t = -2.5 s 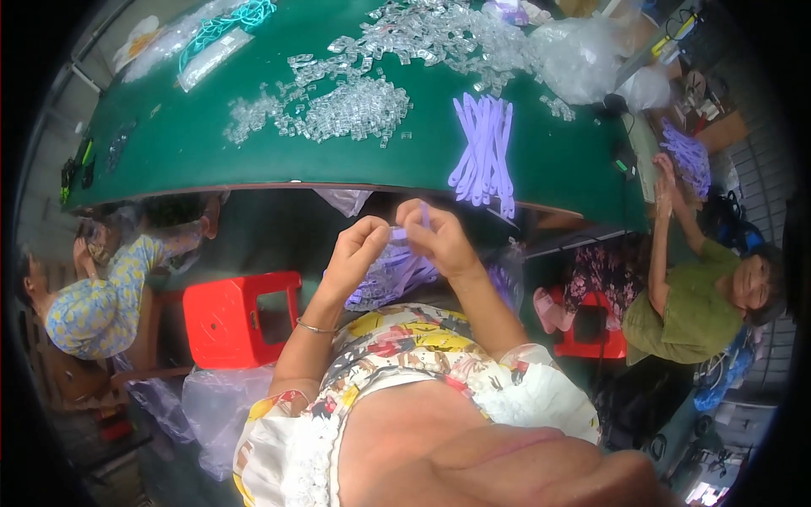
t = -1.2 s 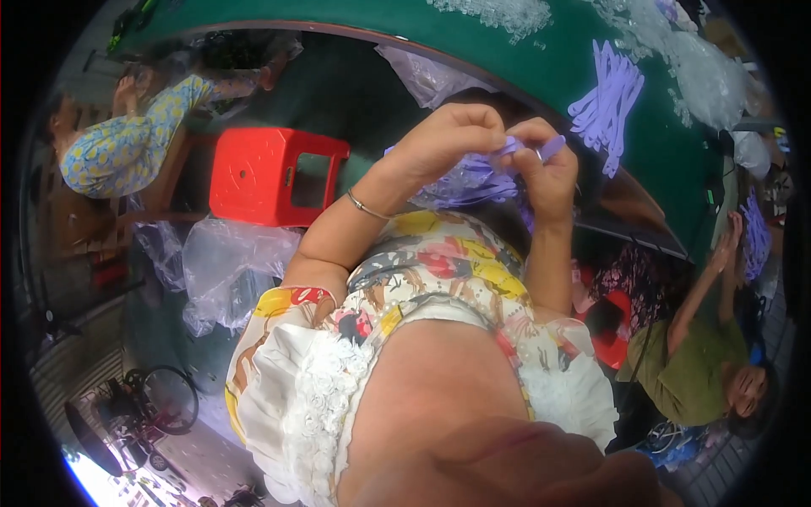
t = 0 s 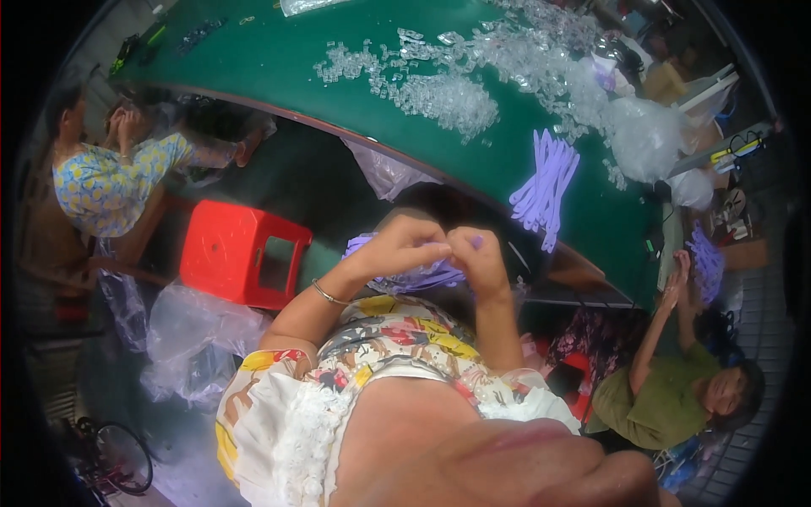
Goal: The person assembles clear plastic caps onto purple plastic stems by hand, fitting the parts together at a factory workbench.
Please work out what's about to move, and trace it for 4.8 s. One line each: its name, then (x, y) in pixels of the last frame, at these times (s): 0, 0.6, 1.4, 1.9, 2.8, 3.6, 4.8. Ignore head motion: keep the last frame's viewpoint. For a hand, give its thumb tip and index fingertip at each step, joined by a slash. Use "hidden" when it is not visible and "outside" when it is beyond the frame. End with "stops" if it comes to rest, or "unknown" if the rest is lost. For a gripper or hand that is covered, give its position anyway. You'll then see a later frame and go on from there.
purple plastic strap: (474, 243) (445, 232) (446, 228) (465, 240) (458, 253) (452, 228) (456, 238)
clear plastic buckle cap: hidden (430, 235) (448, 207) (454, 190) (462, 218) (441, 231) (439, 242)
left hand: (447, 249)/(440, 254) (433, 219)/(427, 244) (449, 222)/(450, 217) (442, 181)/(443, 209) (454, 209)/(453, 223) (443, 215)/(444, 223) (446, 217)/(453, 245)
right hand: (451, 238)/(452, 257) (442, 238)/(450, 221) (446, 228)/(448, 217) (484, 209)/(485, 205) (471, 216)/(470, 218) (451, 234)/(453, 219) (478, 226)/(467, 236)

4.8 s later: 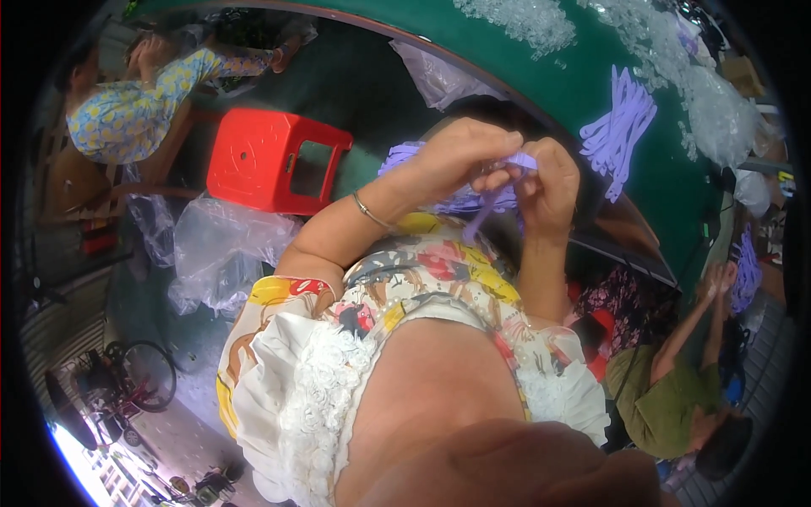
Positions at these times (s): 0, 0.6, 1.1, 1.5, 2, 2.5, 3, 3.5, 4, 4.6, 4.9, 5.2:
purple plastic strap: (520, 162) (475, 178) hidden hidden hidden hidden hidden hidden hidden hidden hidden hidden
clear plastic buckle cap: (499, 164) (469, 173) hidden hidden hidden hidden hidden hidden hidden hidden hidden hidden
purple plastic strap: hidden hidden hidden (646, 134) (657, 140) (672, 185) (568, 188) (553, 191) (549, 182) (535, 174) (545, 130) (533, 133)
clear plastic buckle cap: hidden hidden hidden hidden hidden hidden (586, 108) (544, 103) (549, 121) (532, 129) (523, 134) hidden
left hand: (512, 135)/(515, 169) (425, 176)/(437, 165) (425, 151)/(430, 131) (600, 79)/(603, 73) (617, 48)/(623, 44) (638, 57)/(633, 55) (576, 84)/(571, 112) (526, 76)/(533, 115) (534, 93)/(534, 124) (528, 127)/(525, 127) (521, 118)/(534, 120) (525, 125)/(525, 131)
right hand: (548, 154)/(533, 163) (517, 197)/(525, 185) (638, 114)/(652, 118) (650, 117)/(652, 113) (677, 131)/(666, 121) (709, 159)/(701, 142) (602, 145)/(583, 132) (585, 145)/(562, 138) (571, 135)/(553, 126) (564, 132)/(551, 134) (524, 144)/(535, 130) (516, 143)/(529, 129)

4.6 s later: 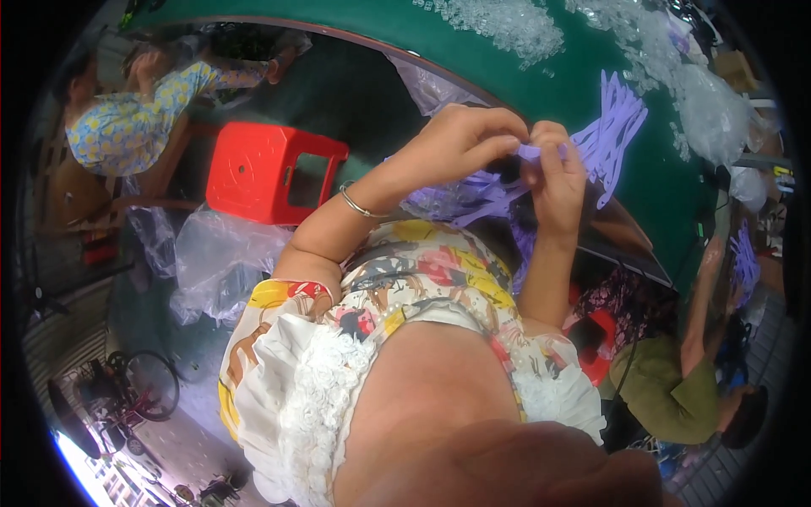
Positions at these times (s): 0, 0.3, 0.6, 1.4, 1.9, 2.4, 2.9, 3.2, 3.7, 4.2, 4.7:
purple plastic strap: (523, 185) (532, 141) (521, 145) (519, 175) (517, 186) (525, 153) (525, 145) (510, 154) (520, 152) (516, 144) (521, 136)
clear plastic buckle cap: (519, 142) (511, 147) hidden hidden hidden (495, 156) (502, 135) (482, 119) (500, 128) (514, 129) (516, 134)
left hand: (516, 140)/(513, 139) (508, 132)/(521, 133) (511, 138)/(512, 144) (505, 142)/(511, 148) (511, 187)/(502, 190) (503, 137)/(508, 153) (482, 119)/(496, 122) (472, 96)/(490, 104) (514, 144)/(515, 139) (500, 115)/(497, 141) (504, 123)/(504, 149)
right hand: (551, 143)/(539, 145) (512, 156)/(523, 142) (505, 156)/(517, 141) (541, 147)/(535, 144) (530, 176)/(520, 194) (507, 159)/(519, 138) (510, 149)/(524, 132) (502, 154)/(521, 130) (510, 155)/(524, 127) (517, 144)/(521, 130) (516, 143)/(522, 130)

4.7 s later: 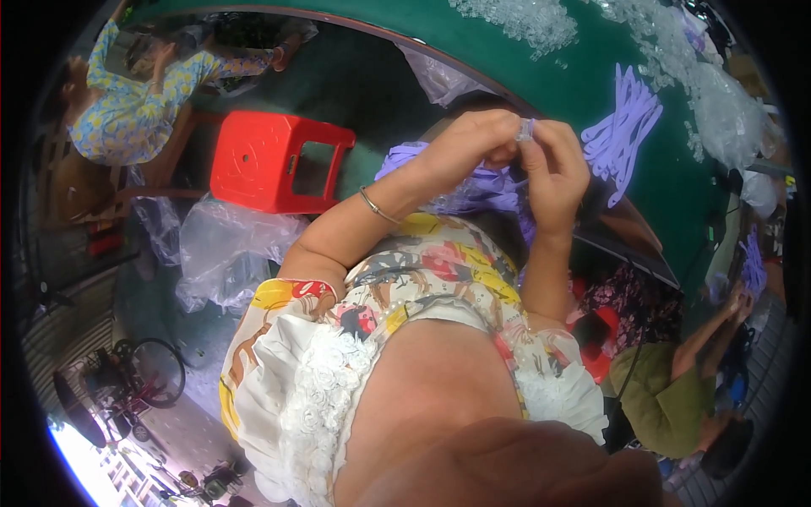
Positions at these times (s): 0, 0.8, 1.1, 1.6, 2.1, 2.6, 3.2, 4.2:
purple plastic strap: (530, 132) (516, 147) (511, 152) (526, 137) (527, 165) (530, 166) (534, 155) (456, 180)
clear plastic buckle cap: (525, 129) (499, 149) (484, 160) hidden hidden hidden (508, 162) (460, 175)
left hand: (512, 117)/(511, 144) (507, 133)/(513, 141) (510, 134)/(504, 147) (519, 136)/(515, 128) (521, 165)/(515, 177) (516, 146)/(513, 173) (516, 146)/(509, 166) (388, 175)/(387, 170)
right hand: (524, 138)/(531, 125) (509, 156)/(516, 140) (509, 156)/(516, 137) (533, 135)/(536, 137) (534, 155)/(529, 172) (544, 166)/(533, 169) (520, 165)/(533, 139) (508, 197)/(514, 180)

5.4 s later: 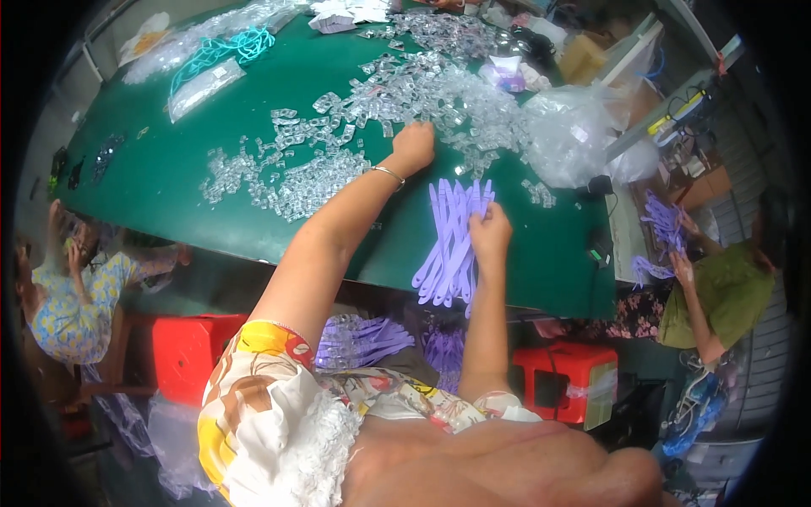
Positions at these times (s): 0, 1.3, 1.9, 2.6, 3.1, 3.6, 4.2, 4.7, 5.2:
purple plastic strap: (479, 234) (410, 332) (402, 336) (380, 303) (369, 311) (375, 317) (375, 321) (379, 315) (375, 328)
clear plastic buckle cap: hidden (385, 280) (387, 300) (366, 309) (352, 321) (354, 339) (341, 345) hidden hidden
left hand: (424, 139)/(426, 133) (366, 267)/(378, 291) (370, 293)/(378, 305) (357, 309)/(354, 305) (346, 310)/(355, 304) (348, 312)/(352, 319) (347, 321)/(360, 329) (354, 318)/(362, 324) (360, 340)/(359, 331)
right hand: (477, 213)/(481, 210) (416, 285)/(409, 271) (391, 299)/(393, 282) (376, 303)/(374, 300) (363, 321)/(361, 303) (367, 320)/(370, 308) (364, 325)/(366, 310) (368, 315)/(367, 302) (366, 325)/(370, 338)

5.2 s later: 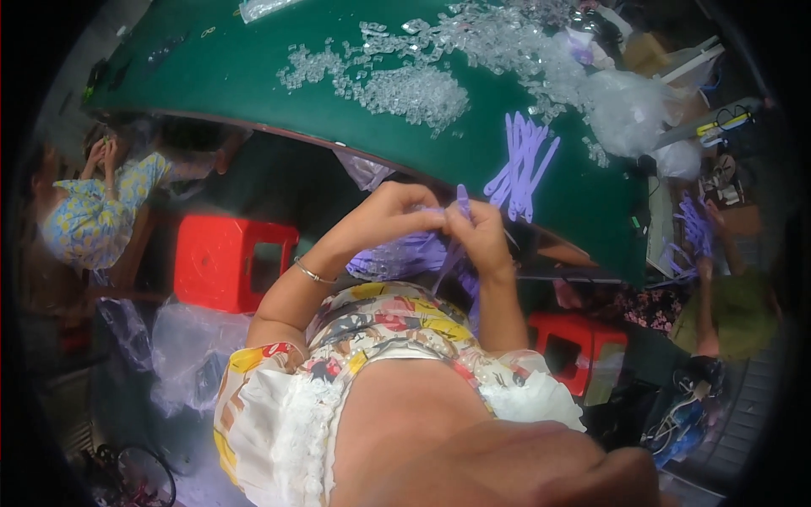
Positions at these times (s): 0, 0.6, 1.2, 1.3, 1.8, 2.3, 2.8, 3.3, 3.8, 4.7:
purple plastic strap: (454, 215) (445, 221) (445, 192) (433, 232) (458, 186) (458, 183) (449, 210) (441, 206) (454, 208) (434, 205)
clear plastic buckle cap: hidden hidden (418, 163) (413, 162) (449, 172) (457, 183) (435, 210) (434, 213) (432, 217) hidden
left hand: (440, 222)/(436, 218) (426, 203)/(427, 221) (396, 147)/(403, 145) (400, 141)/(409, 145) (437, 162)/(446, 189) (444, 176)/(446, 198) (431, 208)/(427, 207) (430, 205)/(434, 205) (442, 196)/(438, 207) (435, 209)/(435, 194)
right hand: (446, 211)/(445, 226) (455, 218)/(451, 240) (449, 191)/(444, 188) (463, 184)/(449, 177) (463, 193)/(466, 178) (458, 193)/(462, 176) (462, 207)/(455, 210) (436, 212)/(432, 206) (447, 210)/(451, 200) (454, 202)/(448, 213)

